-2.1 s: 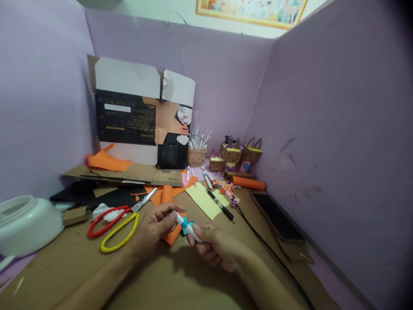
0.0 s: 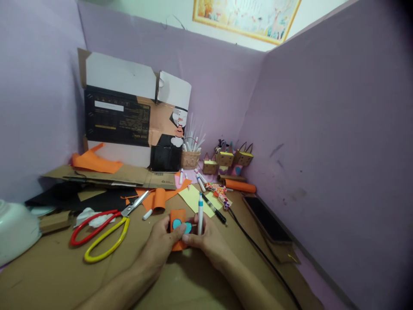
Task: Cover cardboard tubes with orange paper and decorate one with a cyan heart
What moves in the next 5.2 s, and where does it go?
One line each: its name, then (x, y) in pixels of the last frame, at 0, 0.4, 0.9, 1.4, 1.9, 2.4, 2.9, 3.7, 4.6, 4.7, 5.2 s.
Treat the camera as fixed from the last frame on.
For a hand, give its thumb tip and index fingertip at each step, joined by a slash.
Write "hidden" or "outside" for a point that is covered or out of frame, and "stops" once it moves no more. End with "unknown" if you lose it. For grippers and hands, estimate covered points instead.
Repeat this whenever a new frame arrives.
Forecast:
orange paper-covered tube: (178, 230) (180, 233) (186, 231) (185, 236) (187, 241) (189, 232) (189, 235) (188, 240) (180, 240) stops
cyan paper heart: (181, 227) (180, 230) (187, 237) (187, 238) (188, 238) (189, 226) (190, 229) (188, 237) (183, 235) (183, 234) (184, 238)
white marker with cyan tip: (201, 215) (204, 215) (211, 212) (208, 212) (207, 217) (211, 211) (210, 213) (207, 215) (217, 215) (216, 213) (223, 232)
left hand: (189, 225)/(185, 216) (190, 225)/(188, 219) (187, 228)/(191, 216) (188, 231)/(193, 224) (188, 229)/(184, 235) (195, 234)/(191, 232) (194, 232)/(190, 238) (194, 237)/(184, 249) (185, 232)/(172, 246) (184, 233)/(170, 246) (185, 236)/(172, 250)
right hand: (181, 240)/(195, 223) (184, 228)/(196, 222) (191, 223)/(206, 220) (192, 226)/(205, 222) (191, 223)/(203, 223) (192, 224)/(206, 224) (192, 229)/(207, 226) (189, 236)/(206, 228) (212, 206)/(211, 219) (215, 205)/(210, 212) (214, 227)/(206, 218)

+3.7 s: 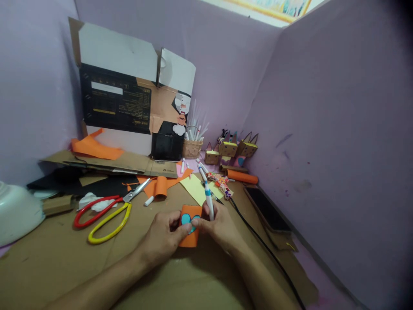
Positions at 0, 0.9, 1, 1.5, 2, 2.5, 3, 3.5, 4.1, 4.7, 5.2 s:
orange paper-covered tube: (190, 226) (182, 226) (182, 225) (182, 227) (183, 231) (185, 232) (185, 233) (185, 233) (184, 232) (184, 230) (182, 227)
white marker with cyan tip: (209, 202) (220, 204) (218, 201) (227, 219) (222, 229) (221, 225) (219, 226) (217, 225) (218, 221) stops
left hand: (196, 223)/(185, 234) (186, 218)/(174, 231) (186, 219)/(172, 231) (187, 222)/(174, 234) (190, 225)/(183, 239) (190, 225)/(178, 238) (190, 225)/(178, 239) (189, 226)/(177, 240) (191, 225)/(177, 240) (189, 223)/(180, 236) (187, 220)/(175, 234)
right hand: (190, 222)/(208, 215) (215, 194)/(213, 207) (218, 193)/(212, 200) (217, 214)/(209, 205) (199, 220)/(200, 218) (198, 221)/(198, 224) (195, 223)/(195, 225) (195, 222)/(194, 224) (197, 217)/(197, 222) stops

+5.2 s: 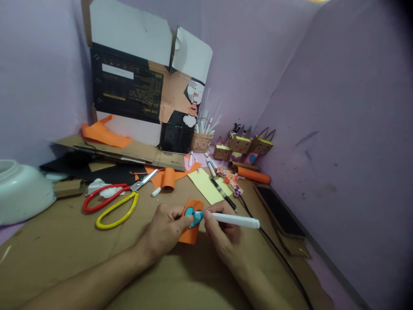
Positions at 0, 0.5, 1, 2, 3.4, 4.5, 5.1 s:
white marker with cyan tip: (228, 219) (229, 218) (229, 217) (235, 212) (231, 216) (244, 208) (228, 218)
right hand: (205, 212)/(205, 219) (207, 211)/(207, 218) (206, 212)/(206, 218) (213, 205)/(213, 214) (208, 209)/(208, 215) (225, 196)/(222, 193) (202, 212)/(211, 202)

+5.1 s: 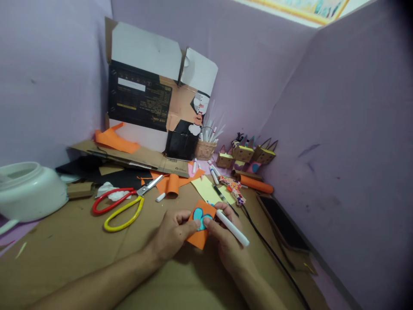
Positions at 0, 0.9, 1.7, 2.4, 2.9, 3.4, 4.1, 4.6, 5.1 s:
orange paper-covered tube: (201, 226) (191, 246) stops
cyan paper heart: (202, 220) (192, 241) (191, 239) stops
white marker with cyan tip: (231, 226) (220, 226) (218, 269) (213, 269) (210, 269) (211, 267) (214, 267) (215, 267) (212, 266)
left hand: (203, 221)/(193, 231) (194, 233)/(189, 236) stops
right hand: (205, 219)/(214, 209) (203, 227)/(207, 214) (192, 252)/(189, 249) (190, 247)/(189, 244) (188, 247)/(189, 243) (189, 246)/(190, 244) (190, 248)/(191, 249) (190, 251)/(191, 252) (191, 248)/(188, 245)

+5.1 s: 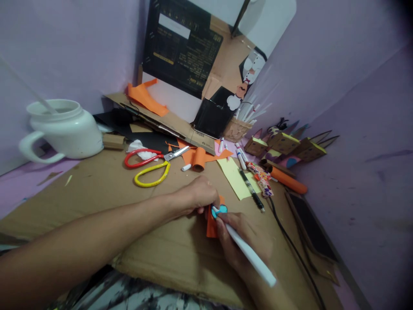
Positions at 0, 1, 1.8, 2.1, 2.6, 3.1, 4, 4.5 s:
orange paper-covered tube: (215, 219) (216, 219) (215, 218) (216, 218) (217, 218) (224, 224) (218, 221) (217, 223)
cyan paper heart: (219, 211) (219, 213) (218, 214) (218, 215) (219, 215) (225, 221) (222, 220) (221, 220)
white marker with cyan tip: (243, 245) (248, 246) (255, 253) (256, 254) (273, 229) (252, 224) (265, 270) (252, 271)
left hand: (219, 207)/(215, 207) (219, 209)/(214, 208) (218, 208)/(212, 207) (217, 209)/(212, 208) (220, 210)/(216, 210) (231, 219)/(226, 219) (220, 220)/(219, 219) (217, 220)/(217, 217)
right hand: (220, 221)/(217, 218) (221, 223)/(219, 224) (227, 231)/(224, 235) (229, 234)/(226, 238) (254, 211)/(253, 203) (231, 224)/(238, 206) (236, 248)/(237, 249) (226, 249)/(227, 248)

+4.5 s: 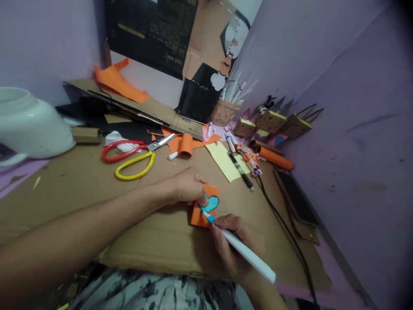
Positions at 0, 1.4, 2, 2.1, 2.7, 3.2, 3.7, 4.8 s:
orange paper-covered tube: (205, 207) (205, 207) (205, 205) (205, 206) (206, 205) (207, 205) (207, 206) (212, 214)
cyan paper heart: (209, 203) (208, 203) (209, 204) (209, 204) (209, 202) (210, 203) (209, 202) (213, 212)
white marker with cyan tip: (239, 246) (260, 245) (245, 243) (245, 243) (247, 238) (250, 235) (254, 233) (247, 217)
left hand: (206, 204)/(205, 201) (206, 204)/(205, 202) (207, 204)/(205, 202) (207, 204)/(205, 201) (208, 204)/(205, 202) (209, 204)/(207, 203) (211, 203)/(209, 203) (224, 212)/(215, 206)
right hand: (215, 230)/(214, 229) (232, 225)/(231, 231) (221, 228)/(220, 231) (220, 227)/(220, 231) (223, 222)/(222, 227) (227, 219)/(225, 225) (231, 216)/(229, 222) (221, 213)/(232, 201)

